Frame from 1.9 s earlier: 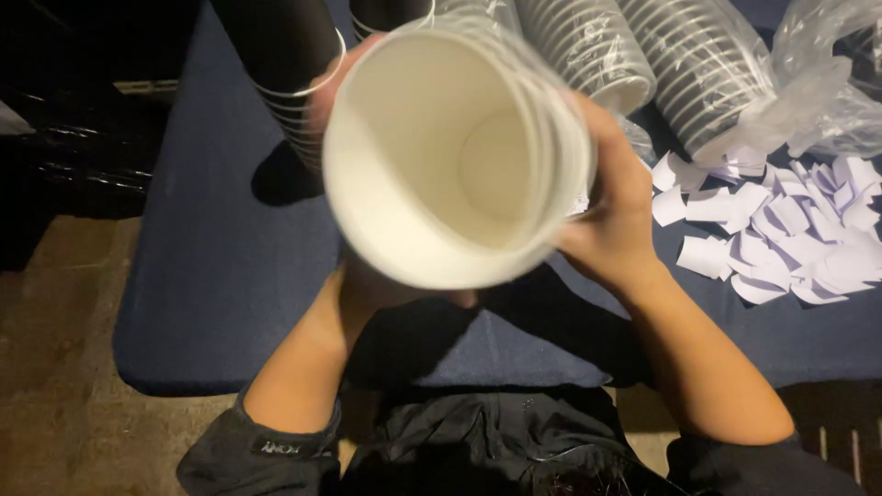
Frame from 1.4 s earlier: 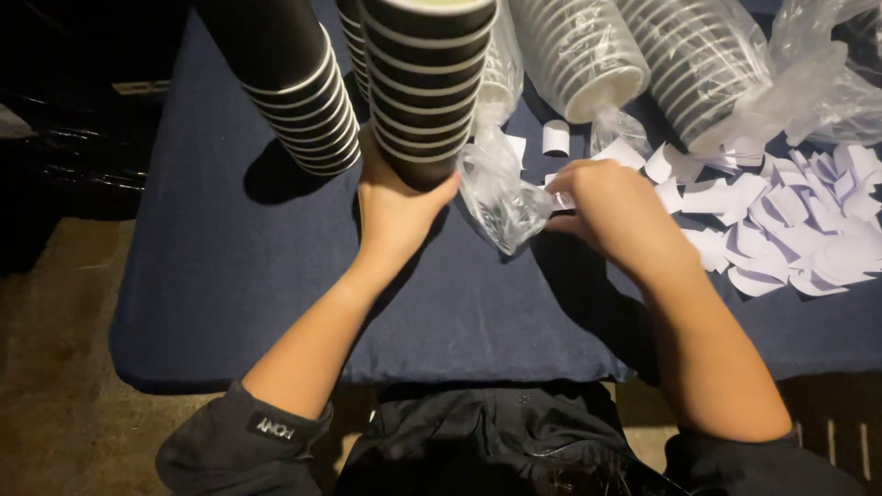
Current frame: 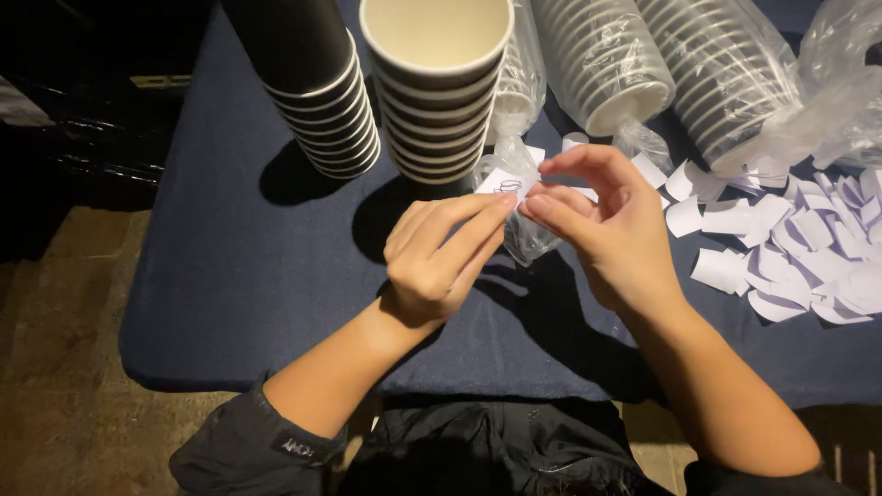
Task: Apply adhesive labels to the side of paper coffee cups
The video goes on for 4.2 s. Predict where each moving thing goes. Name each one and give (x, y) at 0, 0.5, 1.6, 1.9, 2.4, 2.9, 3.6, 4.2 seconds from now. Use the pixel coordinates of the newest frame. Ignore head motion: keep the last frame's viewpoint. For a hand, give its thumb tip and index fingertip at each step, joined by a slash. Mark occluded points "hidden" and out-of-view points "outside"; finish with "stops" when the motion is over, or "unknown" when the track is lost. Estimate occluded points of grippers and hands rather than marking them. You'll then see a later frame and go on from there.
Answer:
white MC coffee label: (504, 187) (501, 173) (517, 176) (533, 204) (525, 180) (536, 167) (521, 193) (506, 199)
left hand: (499, 214)/(509, 196) (499, 220)/(514, 197) (519, 208)/(516, 204) (500, 198)/(502, 207) (505, 203)/(506, 206) (536, 227)/(472, 195) (461, 152)/(455, 112) (463, 161)/(475, 119)
right hand: (531, 202)/(543, 178) (523, 216)/(521, 206) (528, 211)/(527, 206) (614, 187)/(607, 178) (610, 182)/(598, 169) (551, 180)/(556, 181) (546, 189)/(554, 197) (534, 196)/(540, 203)

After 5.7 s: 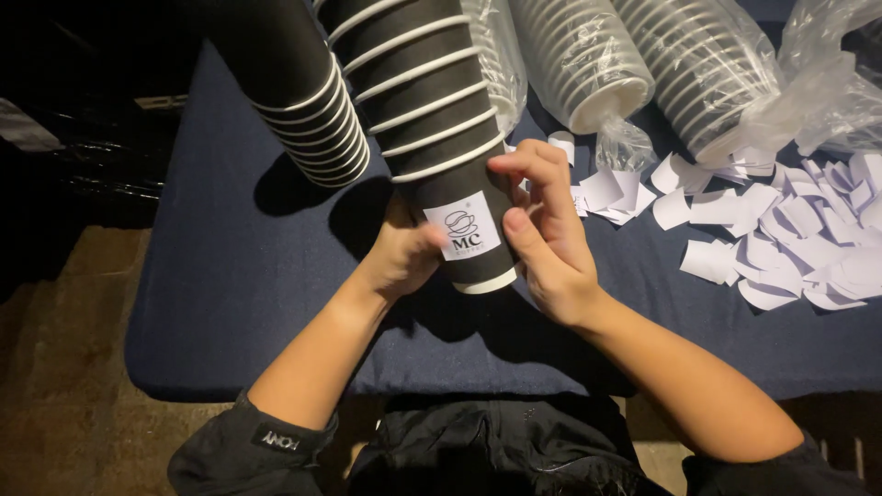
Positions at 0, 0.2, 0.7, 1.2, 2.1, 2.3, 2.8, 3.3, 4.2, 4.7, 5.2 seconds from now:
stack of black paper cups: (425, 124) (424, 120) (452, 111) (732, 90) (589, 114) (554, 110) (400, 97) (416, 105) stops
white MC coffee label: (462, 227) (463, 217) (498, 232) hidden hidden hidden hidden hidden hidden hidden hidden
white MC coffee label: hidden hidden hidden hidden hidden hidden (564, 199) (566, 196) (492, 176) (495, 182) (499, 184)
black paper cup: (464, 227) (463, 220) (470, 228) (481, 195) hidden hidden hidden hidden hidden hidden hidden
left hand: (424, 224)/(466, 162) (422, 192)/(453, 149) (505, 256)/(446, 134) (493, 260)/(466, 141) (566, 262)/(460, 70) (557, 258)/(443, 127) (461, 176)/(396, 99) (414, 220)/(387, 193) (487, 229)/(501, 206) (490, 234)/(505, 215) (494, 235)/(508, 218)
right hand: (513, 214)/(495, 165) (516, 208)/(498, 165) (508, 226)/(546, 144) (795, 132)/(701, 23) (544, 209)/(592, 103) (547, 186)/(589, 89) (568, 215)/(566, 203) (583, 192)/(591, 188) (521, 220)/(519, 209) (524, 228)/(522, 217) (523, 229)/(527, 218)

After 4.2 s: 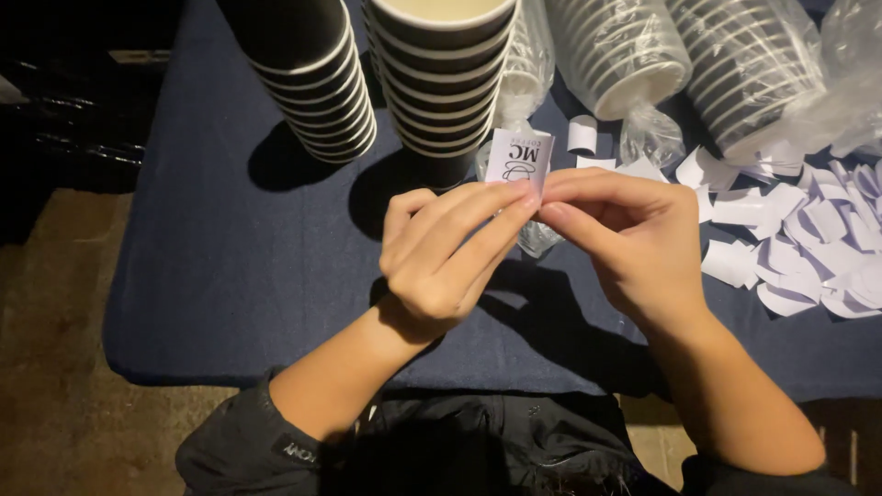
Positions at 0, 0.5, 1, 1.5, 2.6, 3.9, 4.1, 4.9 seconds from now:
stack of black paper cups: (441, 80) (441, 80) (441, 80) (441, 80) (441, 80) (441, 52) (455, 59) (492, 64)
white MC coffee label: (520, 160) (522, 167) (526, 169) (527, 170) (558, 219) (545, 175) (539, 203) (517, 187)
left hand: (516, 221)/(533, 196) (519, 227)/(537, 206) (523, 228)/(539, 209) (523, 229)/(539, 209) (541, 211)/(542, 211) (484, 157)/(446, 96) (477, 165)/(454, 104) (467, 153)/(473, 111)
right hand: (545, 210)/(544, 198) (547, 219)/(546, 207) (546, 220)/(552, 209) (545, 219)/(552, 210) (688, 178)/(678, 173) (562, 172)/(559, 181) (551, 191)/(548, 206) (544, 180)/(546, 181)

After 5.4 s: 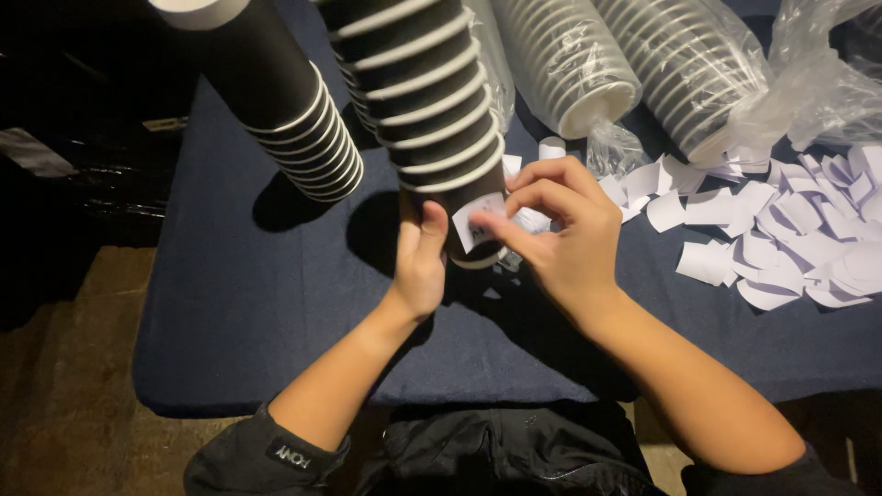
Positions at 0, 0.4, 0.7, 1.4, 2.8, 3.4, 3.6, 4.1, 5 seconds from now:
stack of black paper cups: (427, 117) (437, 117) (425, 120) (464, 120) (566, 119) (363, 106) (359, 113) stops
white MC coffee label: (480, 220) (482, 234) (487, 225) (501, 232) hidden hidden hidden hidden hidden
white MC coffee label: (551, 149) (551, 149) (551, 149) hidden hidden (547, 143) (526, 150) (557, 155) (566, 137)
knotted end of clear plastic cup sleeve: (509, 252) (509, 252) (509, 252) (509, 252) (509, 252) (509, 252) (509, 252) (498, 208) (520, 174)
left hand: (437, 201)/(442, 156) (439, 211)/(475, 172) (427, 203)/(487, 161) (525, 250)/(436, 156) (532, 247)/(468, 118) (439, 177)/(329, 138) (449, 180)/(300, 153) (530, 255)/(542, 214) (548, 135)/(553, 112)
right hand: (479, 209)/(510, 210) (525, 190)/(534, 162) (450, 227)/(523, 150) (502, 231)/(542, 114) (529, 218)/(542, 155) (516, 185)/(508, 166) (535, 160)/(533, 143) (572, 162)/(569, 143) (578, 146)/(577, 141)

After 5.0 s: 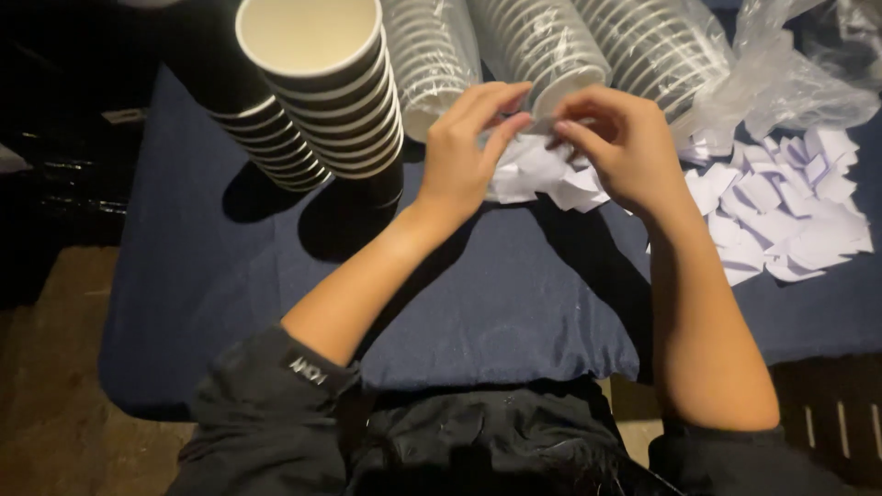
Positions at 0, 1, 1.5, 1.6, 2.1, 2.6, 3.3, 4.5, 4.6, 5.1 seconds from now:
stack of black paper cups: (331, 94) (331, 94) (331, 94) (331, 94) (331, 94) (331, 94) (331, 94) (373, 92) (378, 98) (394, 102)
white MC coffee label: (542, 121) (466, 154) (465, 159) (465, 159) (461, 159) (464, 159) (474, 178) (467, 212) (468, 223) (465, 207)
black paper cup: hidden hidden hidden hidden hidden hidden hidden (407, 194) (419, 214) (426, 195)
left hand: (523, 119)/(528, 96) (474, 187)/(481, 179) (472, 192)/(480, 188) (471, 193)/(481, 186) (471, 192)/(480, 185) (475, 195)/(484, 183) (452, 174)/(447, 164) (410, 172)/(379, 127) (429, 194)/(388, 124) (426, 175)/(418, 124)
right hand: (553, 130)/(552, 125) (491, 182)/(492, 176) (495, 185)/(493, 180) (494, 186)/(492, 180) (494, 187)/(492, 178) (493, 185)/(490, 180) (567, 136)/(558, 124) (471, 206)/(476, 215) (470, 205)/(474, 213) (477, 200)/(486, 206)

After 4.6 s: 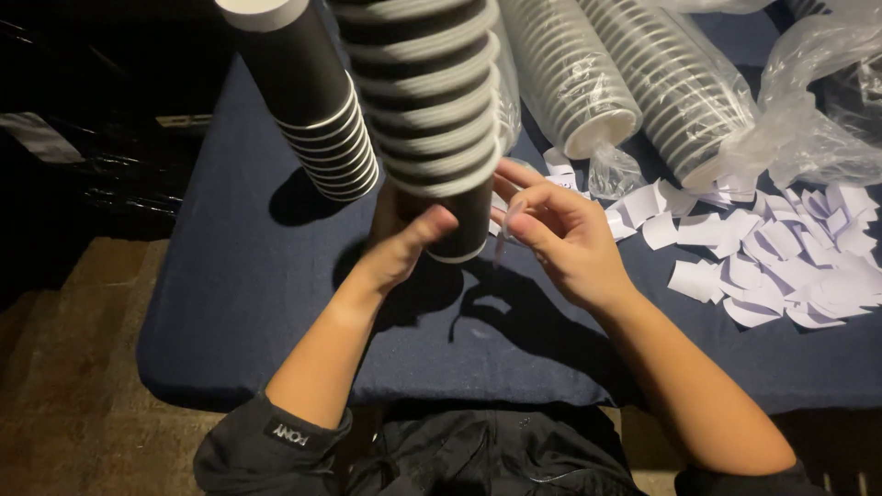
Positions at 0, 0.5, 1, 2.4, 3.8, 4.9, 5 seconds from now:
stack of black paper cups: (427, 117) (444, 121) (457, 130) (442, 140) (529, 195) (412, 132) (412, 132)
white MC coffee label: (502, 234) (500, 219) (505, 213) (468, 219) hidden hidden hidden
black paper cup: (452, 225) (462, 207) (478, 212) (468, 219) (460, 94) hidden hidden
knotted end of clear plastic cup sleeve: hidden hidden hidden hidden hidden (567, 152) (568, 171)
left hand: (464, 207)/(431, 141) (465, 188)/(460, 143) (447, 187)/(429, 142) (458, 212)/(459, 175) (572, 136)/(510, 58) (461, 211)/(358, 171) (474, 240)/(394, 200)
right hand: (505, 218)/(507, 226) (512, 213)/(519, 220) (521, 200)/(528, 208) (489, 226)/(512, 156) (509, 293)/(511, 179) (613, 148)/(596, 136) (610, 150)/(588, 134)

